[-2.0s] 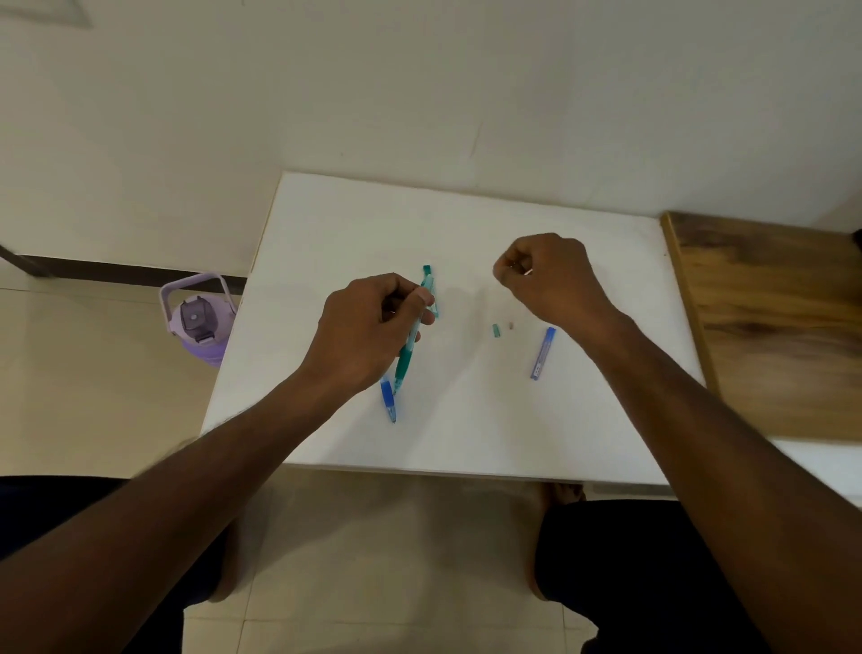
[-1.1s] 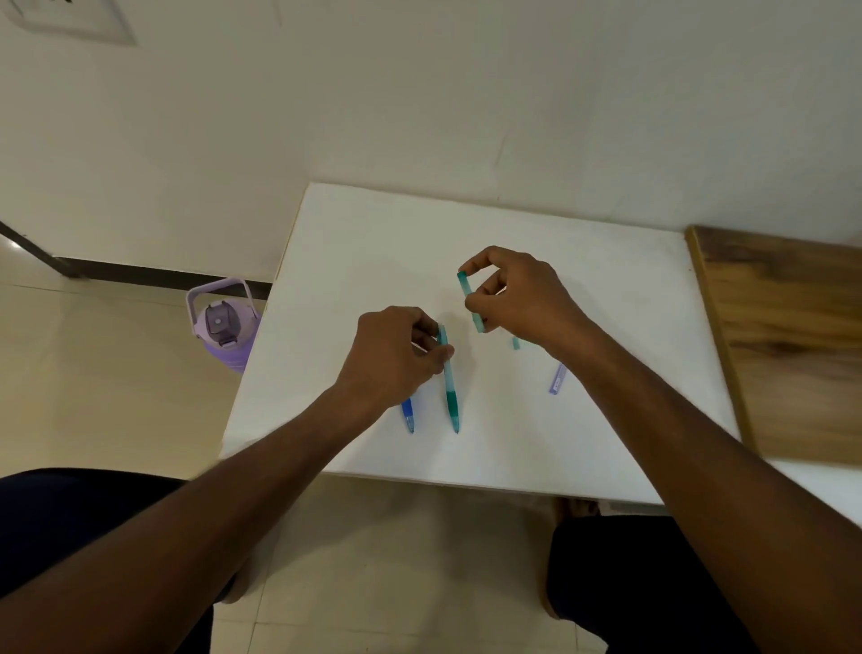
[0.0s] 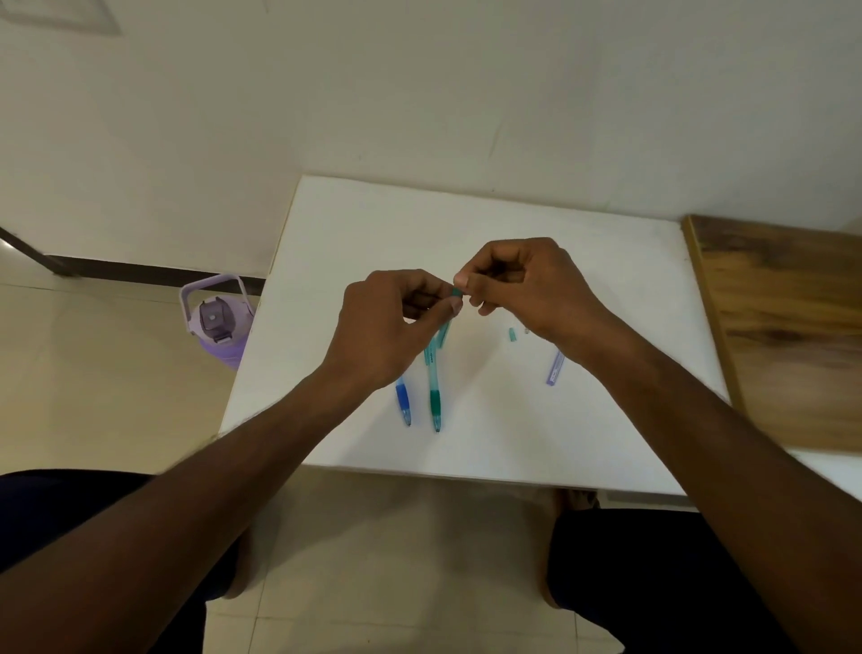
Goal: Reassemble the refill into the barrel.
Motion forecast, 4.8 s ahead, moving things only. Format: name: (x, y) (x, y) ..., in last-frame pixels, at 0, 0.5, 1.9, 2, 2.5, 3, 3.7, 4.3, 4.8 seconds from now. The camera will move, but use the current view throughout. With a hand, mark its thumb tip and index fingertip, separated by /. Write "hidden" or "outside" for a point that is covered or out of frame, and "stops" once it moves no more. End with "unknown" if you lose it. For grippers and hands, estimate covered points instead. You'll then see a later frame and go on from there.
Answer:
teal lead refill case: (446, 324) (443, 312) (445, 310) (444, 313) (481, 271) (482, 274) (449, 280) (448, 277) (446, 296)
dark green case cap: (457, 291) hidden hidden hidden (483, 337) stops
left hand: (458, 300)/(451, 299) (451, 292)/(438, 277) (329, 231)/(439, 225) (327, 230)/(437, 222) (419, 274)/(432, 275) (434, 260)/(439, 259) (428, 258)/(425, 248) stops
right hand: (459, 278)/(461, 282) (472, 332)/(486, 325) (424, 320)/(426, 302) (426, 322)/(428, 302) (463, 270)/(466, 255) (465, 270)/(467, 258) (445, 283)/(455, 275) (439, 282)/(452, 278) (434, 287)/(450, 281)

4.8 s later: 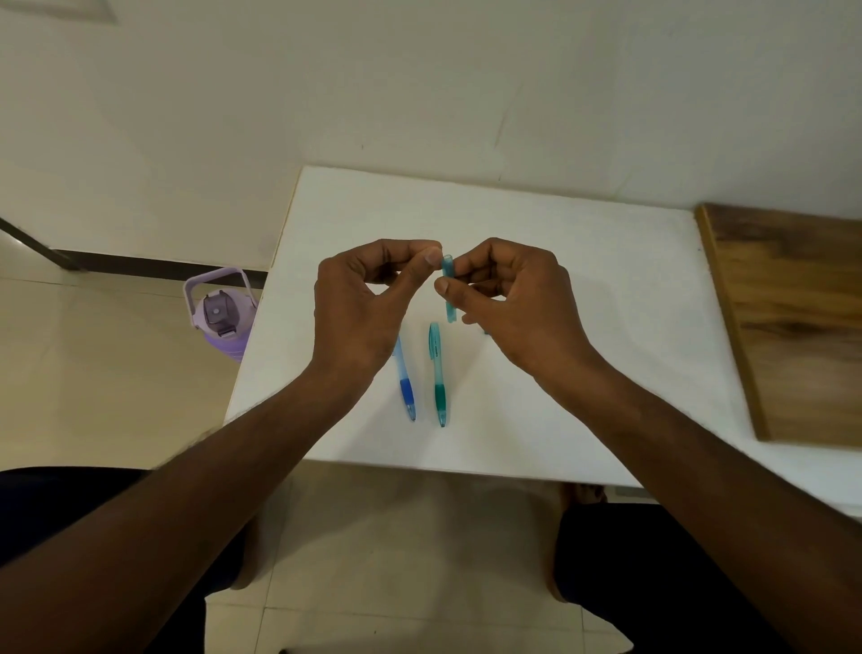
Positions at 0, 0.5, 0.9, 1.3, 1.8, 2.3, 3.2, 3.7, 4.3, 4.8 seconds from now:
teal lead refill case: (450, 289) (454, 308) (452, 317) (455, 321) (467, 295) (479, 290) (485, 305) (522, 391) stops
thin pencil lead: hidden hidden hidden hidden hidden (437, 267) (412, 248) (467, 328) (463, 334) (503, 267)
left hand: (432, 248)/(431, 241) (325, 244)/(417, 244) (345, 253)/(448, 248) (338, 239)/(441, 235) (371, 231)/(415, 242) (418, 241)/(429, 256) (393, 209)/(383, 214) (473, 292)/(456, 303) (476, 292)/(463, 304) (465, 355)/(422, 352)
right hand: (438, 279)/(454, 273) (431, 309)/(434, 292) (424, 327)/(428, 306) (425, 322)/(433, 301) (441, 289)/(445, 276) (457, 280)/(460, 267) (481, 295)/(489, 283) (505, 351)/(521, 348) (458, 317)/(465, 322) (488, 275)/(489, 283)

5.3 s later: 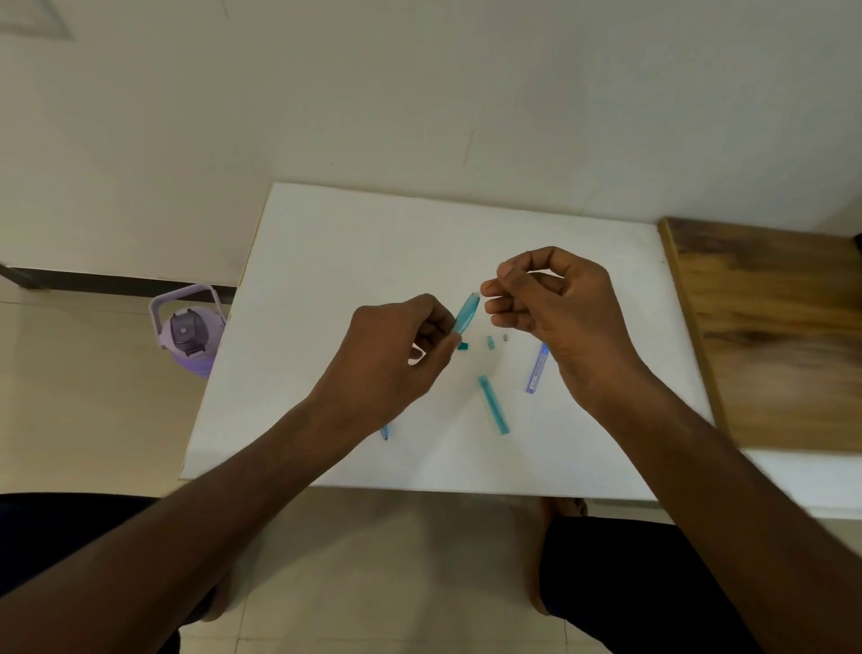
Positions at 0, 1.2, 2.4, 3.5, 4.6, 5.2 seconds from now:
green mechanical pencil: (438, 345) (440, 337) (428, 325) (413, 312) (420, 336) (420, 366)
small translucent teal pencil cap: (490, 342) (490, 342) (490, 342) (490, 342) (457, 280) (444, 314)
tiny pencil eraser: (505, 337) (505, 337) (475, 281) (455, 271) hidden hidden
left hand: (456, 338)/(450, 330) (453, 330)/(444, 306) (442, 316)/(461, 280) (422, 302)/(443, 268) (437, 311)/(436, 302) (444, 333)/(438, 325)
right hand: (508, 263)/(507, 274) (497, 273)/(492, 274) (487, 278)/(480, 283) (490, 294)/(488, 294) (466, 276)/(463, 270) (450, 303)/(447, 298)

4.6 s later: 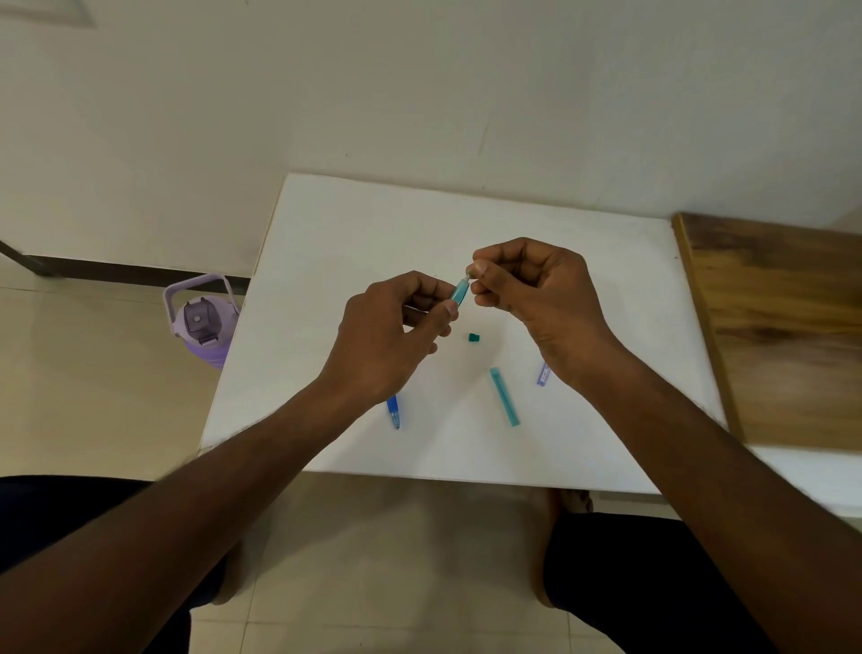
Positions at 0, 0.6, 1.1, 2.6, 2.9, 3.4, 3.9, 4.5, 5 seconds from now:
green mechanical pencil: (439, 324) (440, 353) (427, 371) (423, 390) (423, 390) (423, 390) (423, 390) (423, 390) (438, 340)
blue mechanical pencil: (392, 403) (392, 403) (392, 403) (392, 403) (392, 403) (392, 403) (392, 403) (392, 403) (422, 340)
teal lead refill case: (505, 396) (505, 396) (505, 396) (495, 338) (480, 303) (485, 303) (601, 337) (569, 363) (569, 363)
dark green case cap: (474, 337) (474, 337) (473, 338) (500, 327) (478, 292) (482, 292) (527, 316) (572, 340) (572, 340)
small translucent teal pencil cap: (471, 271) (458, 305) (430, 318) hidden hidden hidden hidden hidden hidden
left hand: (451, 302)/(449, 293) (457, 324)/(451, 316) (439, 337)/(417, 313) (503, 332)/(499, 330) (478, 300)/(476, 295) (481, 304)/(478, 293) (398, 336)/(374, 331) (408, 356)/(361, 364) (430, 339)/(408, 333)
right hand: (481, 268)/(478, 261) (463, 294)/(460, 289) (468, 335)/(470, 318) (520, 288)/(519, 278) (491, 284)/(494, 275) (493, 295)/(492, 281) (590, 300)/(591, 295) (556, 319)/(573, 304) (427, 333)/(439, 319)

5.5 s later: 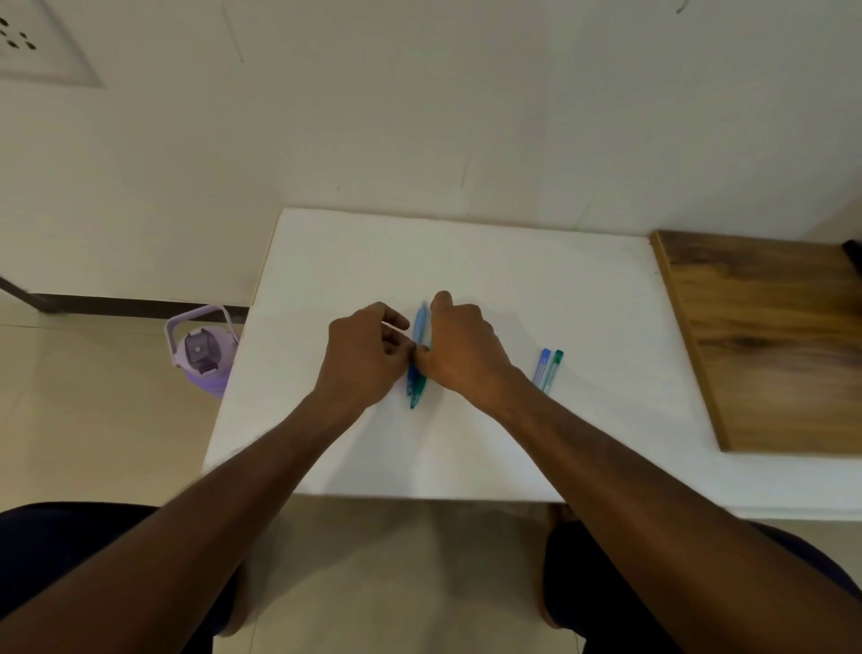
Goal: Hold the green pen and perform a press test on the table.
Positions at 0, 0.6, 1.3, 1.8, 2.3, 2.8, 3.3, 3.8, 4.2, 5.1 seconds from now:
green mechanical pencil: (423, 367) (462, 327) hidden (554, 332) (523, 303) (487, 313) (489, 322) (486, 326) (484, 324) (476, 330)
left hand: (409, 345)/(401, 329) (384, 371)/(368, 314) (387, 371)/(369, 317) (389, 371)/(372, 320) (395, 363)/(376, 317) (395, 362)/(376, 317) (396, 362)/(377, 317) (396, 363)/(376, 317) (396, 362)/(377, 318) (396, 363)/(378, 311)
right hand: (410, 352)/(436, 311) (458, 300)/(464, 291) (539, 213)/(520, 218) (529, 220)/(513, 215) (526, 212)/(498, 204) (524, 216)/(480, 209) (527, 211)/(477, 209) (513, 220)/(480, 216) (517, 203)/(462, 200) (510, 220)/(460, 203)

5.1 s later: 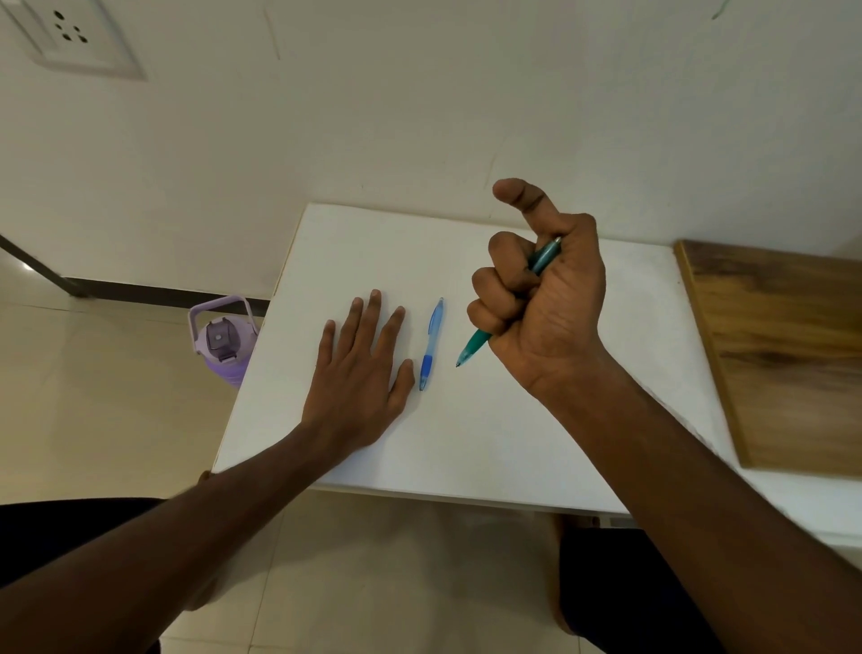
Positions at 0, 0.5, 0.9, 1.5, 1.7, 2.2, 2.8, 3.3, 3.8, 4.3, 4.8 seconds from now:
right hand: (535, 219)/(486, 199) (533, 217)/(493, 209) (546, 220)/(494, 213) (542, 225)/(507, 216) (541, 226)/(510, 216) (546, 223)/(508, 210) (540, 219)/(505, 198) (544, 219)/(509, 200) (560, 201)/(498, 194) (535, 219)/(497, 199) (540, 214)/(515, 197)

